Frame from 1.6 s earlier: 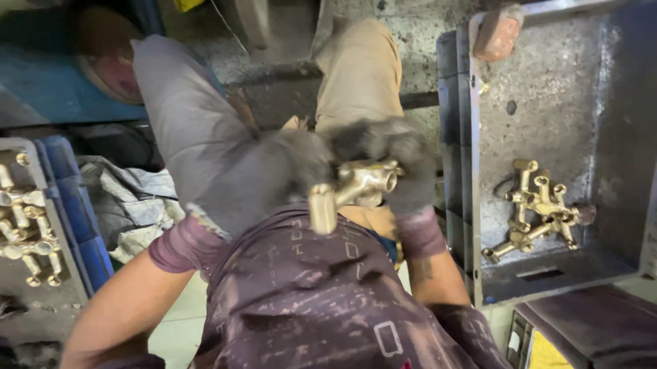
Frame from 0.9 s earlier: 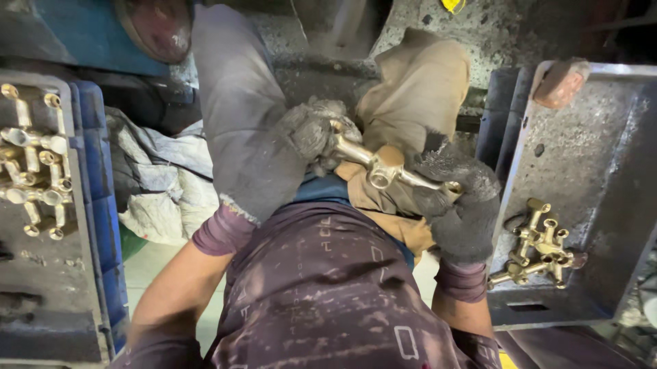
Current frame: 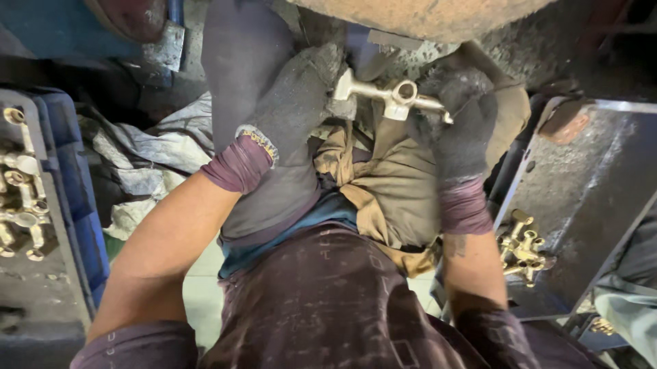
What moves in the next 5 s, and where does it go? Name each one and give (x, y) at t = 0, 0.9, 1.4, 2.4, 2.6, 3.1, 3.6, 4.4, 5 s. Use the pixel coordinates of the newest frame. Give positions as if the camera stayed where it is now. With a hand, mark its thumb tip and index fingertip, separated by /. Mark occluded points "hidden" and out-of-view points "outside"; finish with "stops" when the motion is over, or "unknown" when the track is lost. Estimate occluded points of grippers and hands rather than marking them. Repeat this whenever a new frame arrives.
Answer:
brass faucet body: (400, 98) (391, 93) (381, 89) (417, 261) (409, 260) (348, 114) (325, 82) (309, 82) (327, 100)
left hand: (327, 96)/(341, 55) (306, 99)/(315, 71) (335, 92)/(337, 67) (349, 195)/(387, 208) (339, 205)/(366, 200) (304, 114)/(293, 77) (274, 83)/(278, 45) (267, 105)/(271, 58) (292, 120)/(285, 83)
right hand: (424, 104)/(443, 86) (412, 91)/(417, 80) (410, 79)/(401, 85) (431, 265)/(456, 260) (427, 259)/(449, 256) (392, 107)/(407, 85) (354, 92)/(374, 58) (380, 76)/(362, 84) (375, 109)/(357, 104)

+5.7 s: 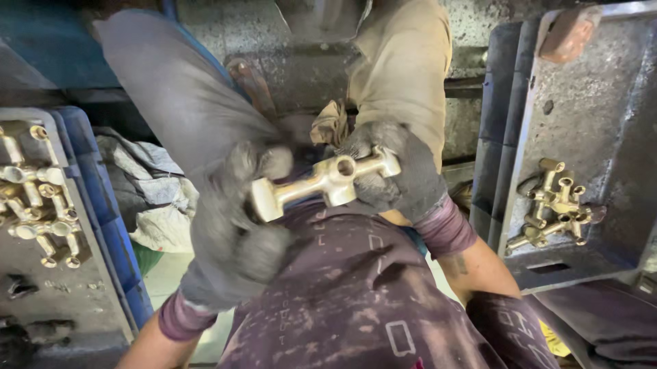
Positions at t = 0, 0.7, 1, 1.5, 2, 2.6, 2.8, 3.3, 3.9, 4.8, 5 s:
brass faucet body: (338, 177) (358, 143) (360, 107) (366, 47) (357, 46) (351, 50) (348, 46) (377, 153) (348, 160) (291, 51) (282, 53)
left hand: (270, 236)/(249, 158) (249, 110)/(234, 77) (236, 72)/(230, 45) (283, 39)/(299, 40) (293, 86)/(293, 33) (291, 77)/(289, 27) (291, 75)/(286, 26) (276, 108)/(259, 59) (260, 106)/(240, 61) (249, 77)/(239, 34) (231, 70)/(228, 33)
right hand: (353, 195)/(361, 155) (410, 142)/(421, 120) (409, 103)/(416, 90) (423, 39)/(423, 27) (369, 36)/(385, 20) (371, 1)/(359, 15) outside/(357, 10) (401, 167)/(409, 146) (397, 161)/(396, 149) (349, 52)/(335, 59) (341, 38)/(329, 51)

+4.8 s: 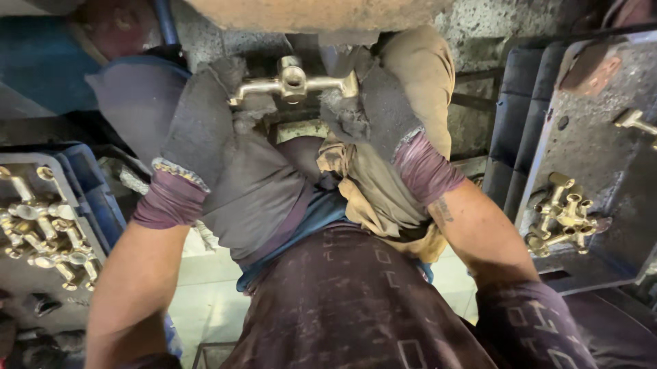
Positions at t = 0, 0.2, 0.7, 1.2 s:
brass faucet body: (293, 83) (283, 85) (283, 88) (314, 197)
left hand: (250, 114)/(239, 71) (231, 104)/(226, 66) (235, 106)/(239, 75) (259, 234)/(263, 198)
right hand: (353, 80)/(339, 86) (345, 70)/(333, 81) (351, 70)/(338, 92) (388, 172)/(358, 168)

